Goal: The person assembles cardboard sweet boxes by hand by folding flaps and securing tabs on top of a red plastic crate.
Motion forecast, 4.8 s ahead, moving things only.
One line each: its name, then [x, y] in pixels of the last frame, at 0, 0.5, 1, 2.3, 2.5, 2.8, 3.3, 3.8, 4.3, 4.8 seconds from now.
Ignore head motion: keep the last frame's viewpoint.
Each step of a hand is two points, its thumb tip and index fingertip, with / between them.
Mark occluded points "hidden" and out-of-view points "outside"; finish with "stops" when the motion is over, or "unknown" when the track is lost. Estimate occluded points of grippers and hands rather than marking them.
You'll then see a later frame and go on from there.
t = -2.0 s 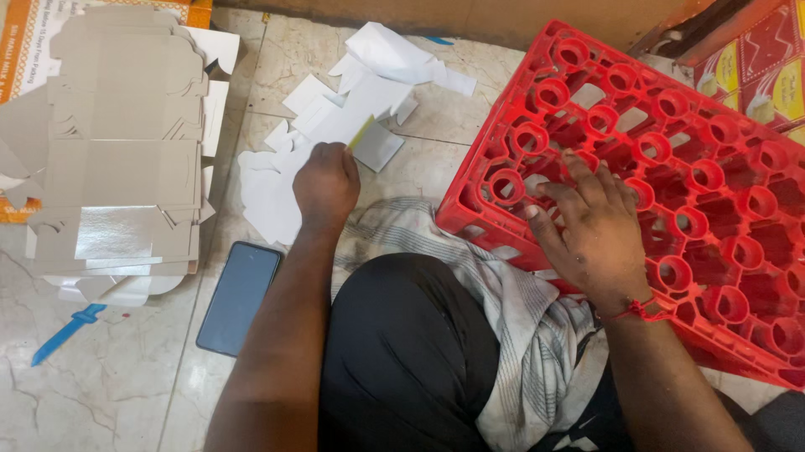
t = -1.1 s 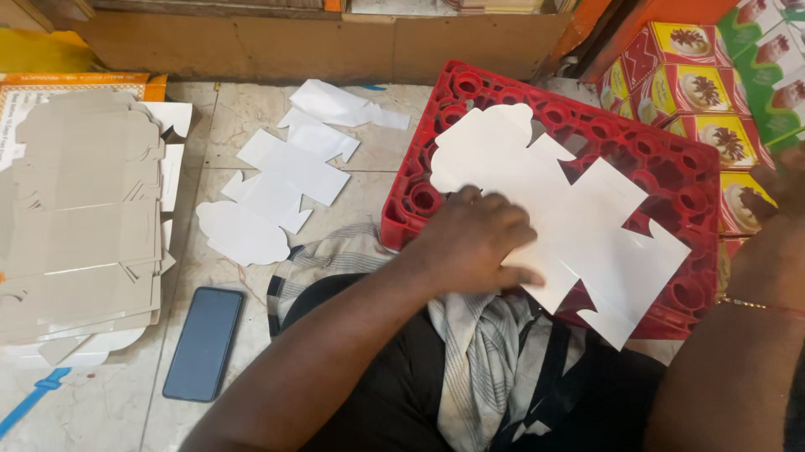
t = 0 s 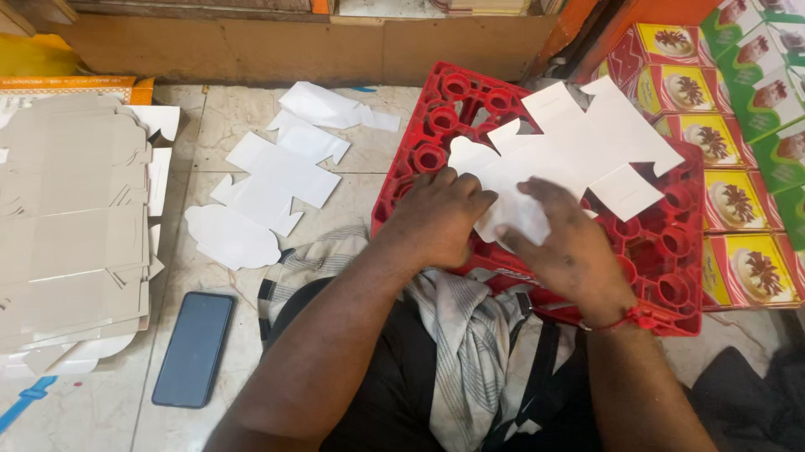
white and green cardboard sweet box blank: [560, 161] [533, 145] [530, 142] [532, 137] [534, 145] [528, 141] [588, 174] [594, 201] [585, 190] [585, 203]
left hand: [463, 239]/[482, 203] [473, 219]/[468, 213] [484, 211]/[473, 206] [501, 219]/[482, 204] [494, 214]/[471, 192] [537, 261]/[523, 239] [505, 232]/[500, 227] [494, 212]/[484, 190] [483, 216]/[483, 182] [497, 226]/[492, 225]
right hand: [502, 233]/[526, 190] [503, 248]/[515, 229] [517, 232]/[522, 209] [516, 221]/[539, 221] [543, 217]/[548, 210] [562, 230]/[563, 202] [541, 243]/[531, 222] [513, 222]/[512, 216] [510, 270]/[529, 212] [545, 267]/[539, 240]

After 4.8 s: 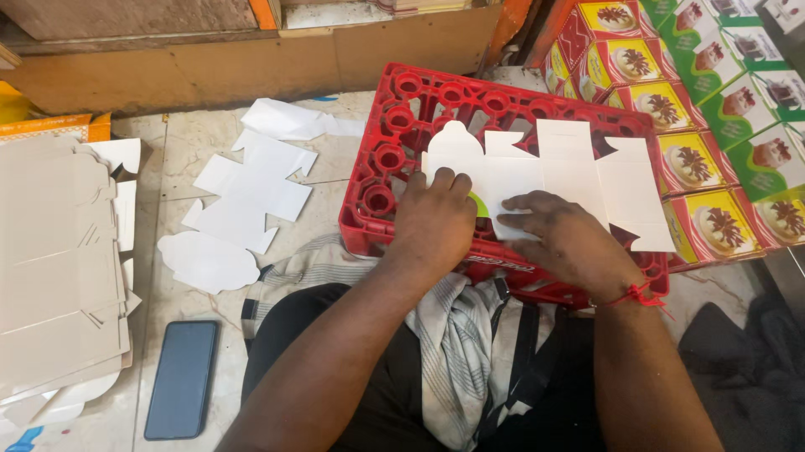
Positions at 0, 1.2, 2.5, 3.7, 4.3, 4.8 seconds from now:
white and green cardboard sweet box blank: [543, 183] [541, 177] [476, 173] [443, 179] [445, 176] [438, 175]
left hand: [463, 216]/[458, 215] [476, 239]/[451, 186] [480, 271]/[464, 193] [484, 247]/[483, 219] [485, 248]/[485, 217] [506, 240]/[507, 226]
right hand: [515, 250]/[506, 225] [525, 253]/[535, 199] [482, 261]/[486, 211] [552, 244]/[546, 232] [534, 225]/[530, 214] [534, 227]/[527, 219]

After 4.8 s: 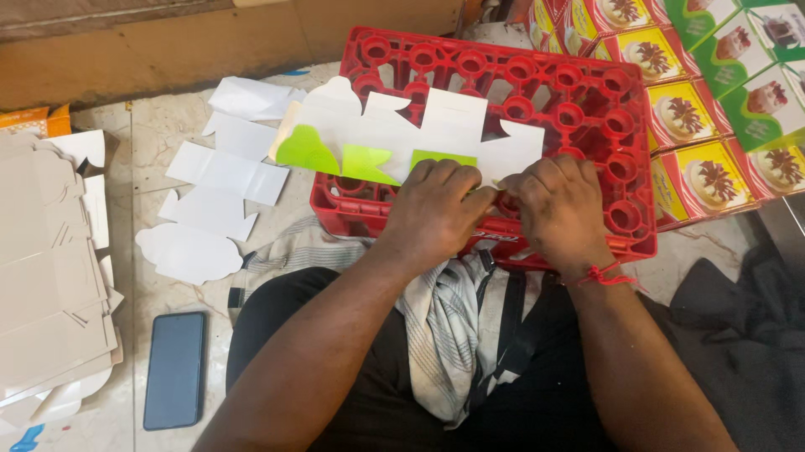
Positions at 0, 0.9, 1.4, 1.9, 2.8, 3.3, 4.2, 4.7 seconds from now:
white and green cardboard sweet box blank: [413, 143] [417, 115] [520, 29] [407, 137] [388, 142] [370, 144] [415, 147] [418, 143]
left hand: [488, 209]/[488, 194] [511, 209]/[479, 167] [384, 132]/[376, 109] [424, 167]/[411, 128] [484, 161]/[469, 145] [439, 157]/[413, 127] [456, 214]/[449, 191] [449, 161]/[437, 140]
right hand: [518, 193]/[510, 185] [550, 182]/[565, 188] [569, 183]/[586, 158] [507, 192]/[517, 150] [507, 177]/[522, 151] [448, 213]/[466, 154] [472, 222]/[493, 160] [453, 232]/[464, 159]

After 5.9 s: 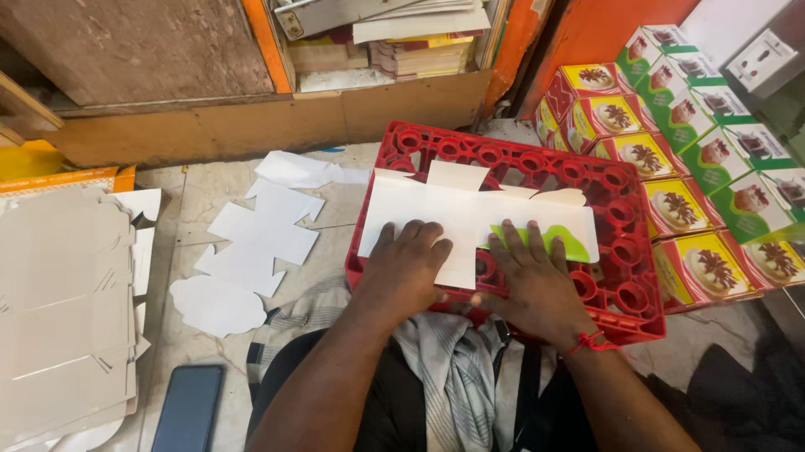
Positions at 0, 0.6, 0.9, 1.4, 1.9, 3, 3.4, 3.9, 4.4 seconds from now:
white and green cardboard sweet box blank: [475, 221] [475, 222] [484, 222] [507, 229] [518, 231] [539, 225] [531, 241] [536, 255] [534, 213]
left hand: [442, 304]/[446, 249] [450, 233]/[437, 197] [444, 242]/[430, 221] [450, 256]/[440, 230] [441, 261]/[435, 254] [487, 260]/[466, 255] [504, 259]/[465, 254] [544, 269]/[522, 216] [514, 228]/[515, 185]
right hand: [474, 301]/[492, 233] [466, 290]/[490, 230] [450, 299]/[457, 232] [451, 301]/[472, 236] [456, 300]/[471, 242] [502, 257]/[497, 246] [631, 203]/[667, 192] [635, 188]/[631, 184] [540, 243]/[560, 190]

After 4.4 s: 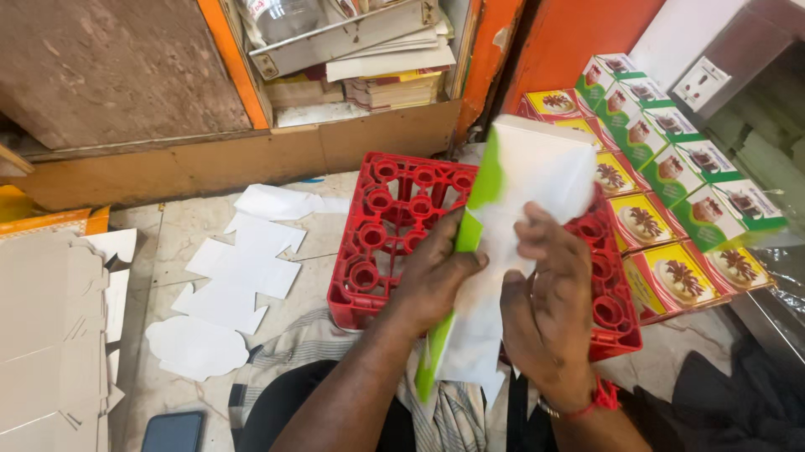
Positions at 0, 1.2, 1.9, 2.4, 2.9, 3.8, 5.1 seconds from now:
white and green cardboard sweet box blank: [503, 245] [522, 251] [522, 212] [494, 236] [487, 236] [487, 230] [470, 268]
left hand: [485, 260]/[485, 217] [473, 265]/[456, 210] [489, 254]/[491, 240] [432, 220]/[403, 183] [449, 230]/[410, 184] [504, 276]/[507, 256] [495, 341]/[490, 283]
right hand: [510, 274]/[524, 223] [556, 278]/[547, 258] [514, 278]/[519, 254] [518, 271]/[522, 262] [540, 256]/[537, 232] [550, 263]/[557, 248] [512, 262]/[544, 211]

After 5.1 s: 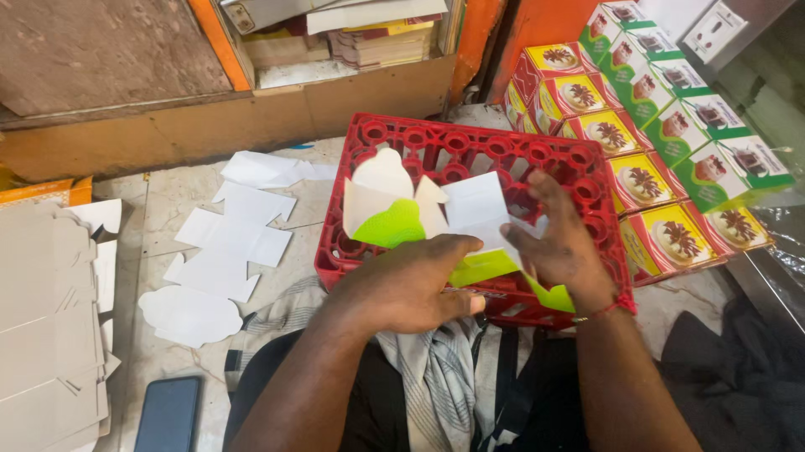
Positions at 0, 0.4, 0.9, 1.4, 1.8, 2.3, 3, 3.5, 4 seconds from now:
white and green cardboard sweet box blank: [459, 232] [442, 244] [435, 248] [433, 239] [448, 198] [481, 213] [522, 219] [523, 208] [529, 199]
left hand: [482, 305]/[479, 246] [431, 225]/[407, 190] [409, 229]/[383, 174] [391, 190]/[382, 189] [403, 186]/[399, 166] [442, 219]/[449, 198] [484, 244]/[482, 227] [491, 262]/[482, 261] [506, 254]/[491, 224]
right hand: [504, 225]/[538, 171] [481, 251]/[504, 182] [470, 239]/[472, 200] [503, 210]/[497, 209] [494, 215]/[503, 196] [505, 217]/[488, 206] [518, 241]/[518, 209] [526, 228]/[526, 202] [532, 225]/[527, 200]

